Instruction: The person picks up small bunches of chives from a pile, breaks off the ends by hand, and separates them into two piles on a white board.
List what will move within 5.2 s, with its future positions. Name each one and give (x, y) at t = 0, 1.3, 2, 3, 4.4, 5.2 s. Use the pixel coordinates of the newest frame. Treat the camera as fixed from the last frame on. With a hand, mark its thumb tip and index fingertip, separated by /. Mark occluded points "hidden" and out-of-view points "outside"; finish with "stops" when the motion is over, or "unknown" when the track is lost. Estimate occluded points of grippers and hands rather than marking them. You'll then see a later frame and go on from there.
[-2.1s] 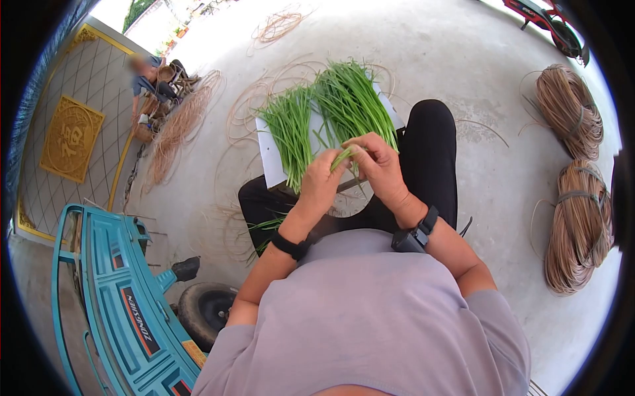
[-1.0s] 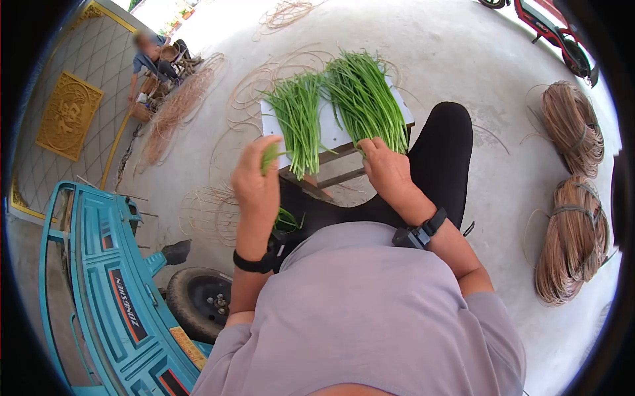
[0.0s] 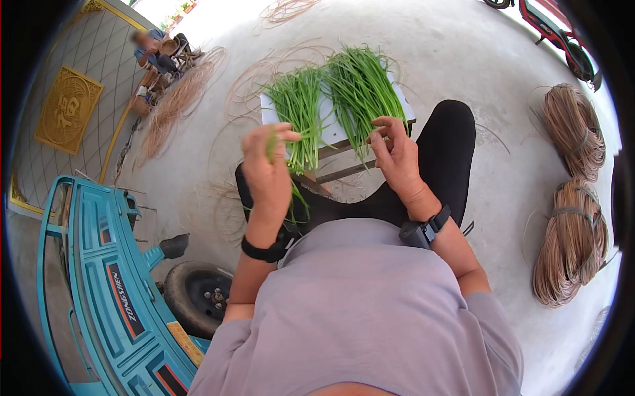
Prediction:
bunch of green chives: (284, 178) (280, 215) (131, 291) (279, 217) (278, 197) (277, 197)
left hand: (280, 134)/(287, 131) (327, 198)/(328, 186) (119, 302)/(120, 277) (283, 174)/(301, 159) (204, 156)/(264, 147) (206, 148)/(257, 136)
right hand: (373, 137)/(375, 126) (336, 190)/(337, 183) (348, 157)/(339, 151) (288, 166)/(292, 157) (283, 215)/(282, 209) (281, 215)/(279, 210)

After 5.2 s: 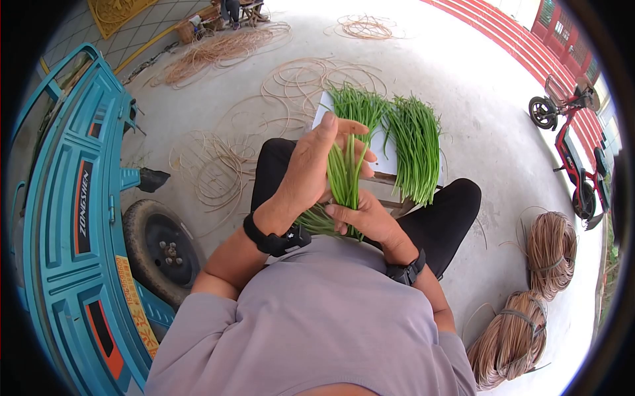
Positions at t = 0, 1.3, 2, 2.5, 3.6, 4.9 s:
bunch of green chives: (344, 193) (282, 141) (271, 146) (277, 148) (290, 191) (310, 177)
left hand: (325, 114)/(365, 134) (194, 86)/(211, 100) (183, 108)/(190, 115) (182, 117)/(187, 123) (324, 199)/(324, 196) (329, 218)/(320, 212)
right hand: (328, 210)/(323, 204) (359, 193)/(355, 188) (370, 186)/(361, 188) (381, 178)/(371, 182) (377, 183)/(350, 196) (345, 199)/(343, 213)

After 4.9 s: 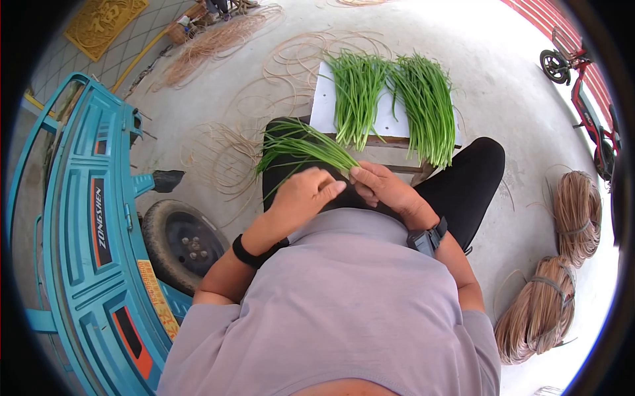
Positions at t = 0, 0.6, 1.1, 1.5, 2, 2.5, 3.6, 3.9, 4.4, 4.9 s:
bunch of green chives: (313, 150) (306, 131) (362, 94) stops
left hand: (338, 192)/(329, 186) (298, 109)/(306, 108) (356, 82)/(356, 78) (386, 134)/(382, 124) (395, 109)/(382, 96) (391, 132)/(387, 115) (387, 140)/(388, 115) (386, 139)/(386, 118) (388, 140)/(391, 116) (391, 129)/(387, 114)
right hand: (353, 169)/(354, 185) (345, 170)/(349, 181) (370, 129)/(367, 143) (374, 133)/(368, 145) (375, 134)/(371, 147) (375, 135)/(370, 147) (370, 156)/(365, 164) (370, 154)/(365, 163) (363, 166)/(362, 171) (363, 173)/(366, 178)

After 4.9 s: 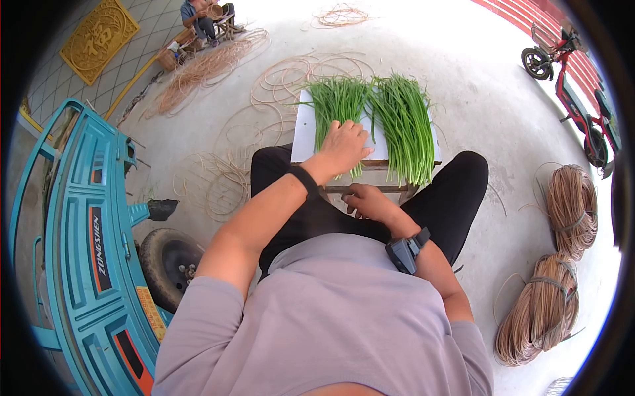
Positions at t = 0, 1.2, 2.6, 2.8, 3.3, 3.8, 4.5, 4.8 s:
small bunch of green chives: hidden hidden (358, 159) (367, 162) (362, 183) (279, 159) (303, 155) (236, 156)
left hand: (369, 153)/(365, 138) (392, 180)/(380, 178) (339, 125)/(344, 122) (349, 126)/(358, 123) (361, 134)/(370, 139) (257, 109)/(259, 99) (254, 103)/(269, 98) (123, 122)/(139, 103)
right hand: (344, 198)/(348, 202) (344, 206)/(336, 189) (346, 214)/(350, 209) (347, 216)/(348, 210) (350, 215)/(352, 211) (350, 176)/(344, 181) (341, 194)/(345, 210) (347, 207)/(357, 212)

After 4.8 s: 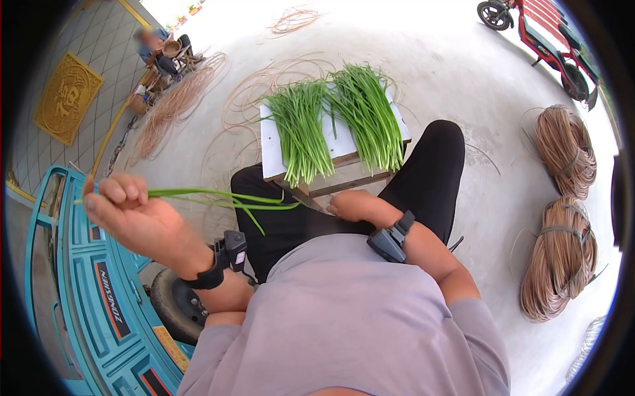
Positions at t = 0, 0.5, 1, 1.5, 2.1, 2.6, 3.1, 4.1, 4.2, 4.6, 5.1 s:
small bunch of green chives: (189, 193) (317, 179) (341, 184) (335, 187) (308, 193) (309, 182) (281, 171) (303, 200) (304, 200) (309, 198) (303, 192)
left hand: (91, 191)/(100, 171) (356, 162)/(346, 160) (370, 174)/(356, 175) (362, 175)/(363, 187) (325, 182)/(320, 196) (334, 165)/(336, 162) (263, 142)/(286, 147) (361, 178)/(349, 178) (364, 177)/(352, 178) (368, 168)/(362, 172) (333, 160)/(328, 167)
right hand: (326, 209)/(339, 210) (328, 216)/(338, 212) (329, 210)/(323, 202) (322, 203)/(321, 198) (328, 170)/(327, 157) (320, 181)/(324, 179) (320, 185)/(324, 181) (334, 212)/(335, 208) (335, 211)/(335, 207) (336, 211)/(331, 206) (327, 187)/(332, 185)

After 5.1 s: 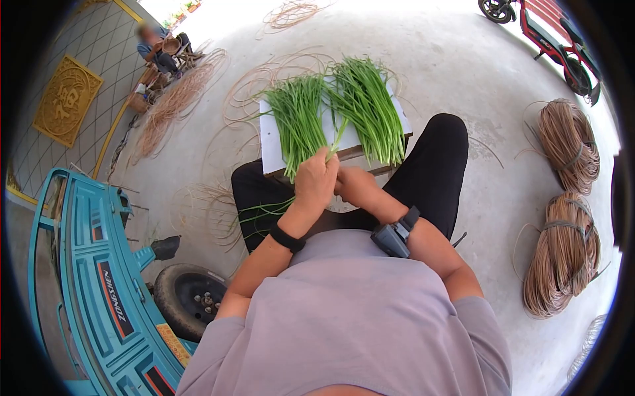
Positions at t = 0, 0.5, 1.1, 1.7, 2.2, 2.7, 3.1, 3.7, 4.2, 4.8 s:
small bunch of green chives: (303, 188) (300, 191) (292, 190) (285, 174) (178, 232) (300, 199) (314, 197) (310, 195) (310, 195) (299, 196)
left hand: (333, 155)/(328, 162) (328, 161)/(323, 168) (329, 158)/(321, 162) (289, 153)/(298, 151) (90, 324)/(111, 281) (348, 159)/(347, 154) (367, 155)/(367, 156) (355, 154)/(349, 155) (355, 151)/(353, 152) (328, 148)/(328, 150)
right hand: (327, 182)/(333, 180) (332, 164)/(335, 155) (331, 164)/(327, 156) (321, 174)/(328, 170) (337, 186)/(344, 189) (336, 209)/(340, 204) (335, 209)/(331, 199) (329, 200)/(329, 191) (334, 204)/(335, 198) (324, 184)/(326, 177)

